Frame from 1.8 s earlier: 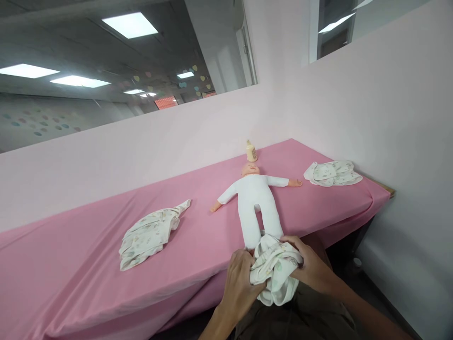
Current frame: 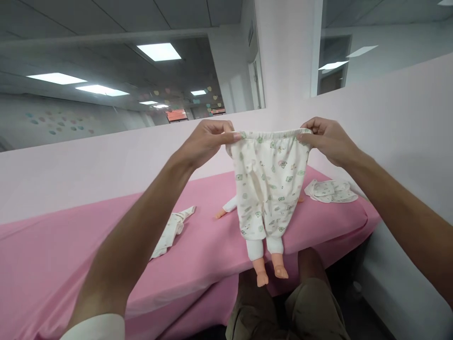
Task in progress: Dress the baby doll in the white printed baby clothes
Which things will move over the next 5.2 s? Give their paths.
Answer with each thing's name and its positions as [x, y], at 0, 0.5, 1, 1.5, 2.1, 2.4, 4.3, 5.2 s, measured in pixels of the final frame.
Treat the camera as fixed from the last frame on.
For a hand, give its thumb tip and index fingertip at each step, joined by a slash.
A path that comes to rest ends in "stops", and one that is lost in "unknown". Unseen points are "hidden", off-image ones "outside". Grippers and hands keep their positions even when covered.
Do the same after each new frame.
white baby pants with green print: [269, 184] [267, 191] [288, 219] [296, 219] [263, 259] [265, 253] [329, 193] [329, 193]
white baby pants with yellow print: [166, 236] [166, 236] [166, 236] [166, 236] [166, 236] [166, 236] [153, 235] [143, 266]
left hand: [243, 137]/[227, 146] [260, 134]/[251, 145] [299, 147]/[301, 140] [303, 232]/[300, 215] [281, 217]/[271, 221] [281, 211]/[270, 201] [171, 240]/[167, 239] [168, 253]/[171, 250]
right hand: [296, 140]/[300, 134] [298, 145]/[309, 148] [281, 170]/[290, 163] [305, 152]/[308, 147] [286, 280]/[284, 220] [264, 270]/[261, 235] [288, 208]/[288, 208] [283, 219]/[281, 216]

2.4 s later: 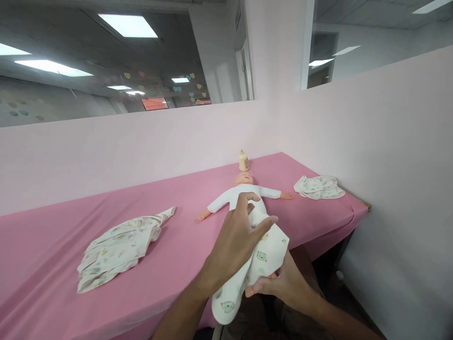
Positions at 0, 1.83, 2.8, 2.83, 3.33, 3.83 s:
white baby pants with green print: [255, 260] [319, 189] stops
white baby pants with yellow print: [117, 251] [116, 248] [96, 291] [97, 291] [113, 277] [113, 277]
white printed long-sleeve baby shirt: [160, 219] [160, 219] [160, 219] [160, 219] [146, 210] [199, 208]
left hand: [274, 216]/[260, 203] [144, 250]/[139, 249] [140, 266]/[144, 261] [141, 260]/[145, 254] [136, 207]/[138, 211] [202, 181]/[204, 183]
right hand: [253, 286]/[250, 242] [279, 207]/[278, 207] [274, 220]/[271, 216] [274, 220]/[271, 216] [281, 217]/[278, 214] [214, 183]/[215, 176]

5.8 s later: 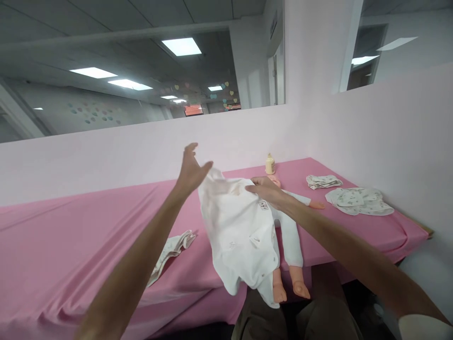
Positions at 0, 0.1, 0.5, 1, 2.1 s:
white printed long-sleeve baby shirt: [241, 231] [240, 232] [235, 234] [224, 232] [217, 200]
left hand: [215, 160]/[204, 147] [229, 179]/[226, 161] [223, 193]/[217, 194] [196, 222]/[185, 222] [203, 198]/[204, 193]

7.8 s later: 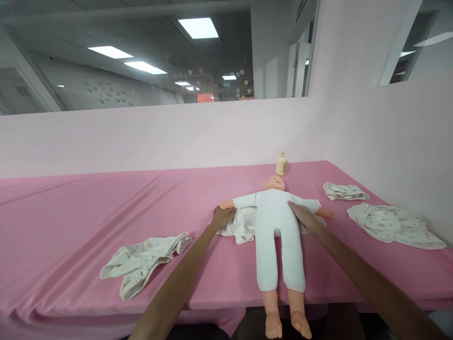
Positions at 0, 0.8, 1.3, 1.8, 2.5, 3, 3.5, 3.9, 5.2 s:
baby doll with white cloth body: [277, 223] [281, 222] [281, 222] [280, 221] [278, 222] [275, 221] [276, 220] [271, 217] [268, 219]
white printed long-sleeve baby shirt: [243, 225] [233, 221] [232, 219] [239, 224] [238, 204] [246, 219] [246, 213] [245, 208] [300, 218]
left hand: [234, 210]/[234, 211] [219, 196]/[217, 200] [220, 191]/[216, 196] [252, 195]/[247, 201] [249, 218]/[255, 216] [236, 216]/[235, 209] unknown
right hand: [290, 203]/[289, 210] [236, 204]/[236, 199] [238, 201]/[241, 197] [240, 204]/[242, 203] [258, 191]/[256, 189] [260, 194]/[256, 195] [308, 211]/[305, 210] [326, 223]/[326, 224] [318, 201]/[318, 195]

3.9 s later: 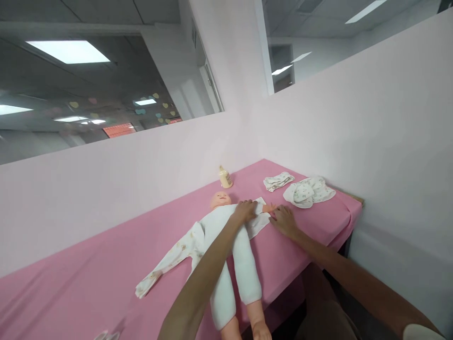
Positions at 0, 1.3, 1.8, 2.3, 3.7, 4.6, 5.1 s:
baby doll with white cloth body: [226, 238] [219, 244] [218, 241] [218, 244] [222, 247] stops
white printed long-sleeve baby shirt: [193, 246] [250, 225] [252, 224] [254, 224] [247, 228] [232, 226] [232, 227]
left hand: [256, 215]/[257, 207] [246, 205]/[245, 195] [254, 203]/[252, 201] [254, 209]/[250, 213] [207, 246]/[203, 244] [196, 252]/[195, 260] [203, 264]/[204, 264]
right hand: [273, 216]/[274, 216] [261, 200]/[261, 194] unknown

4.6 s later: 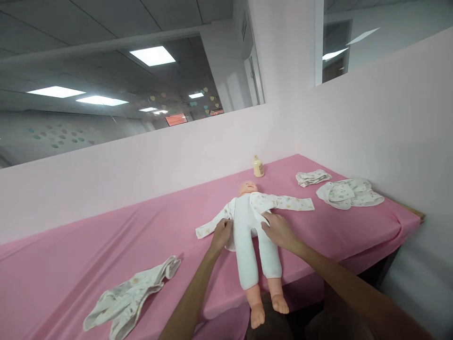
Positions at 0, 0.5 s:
left hand: [231, 220]/[230, 227] [235, 232]/[236, 233]

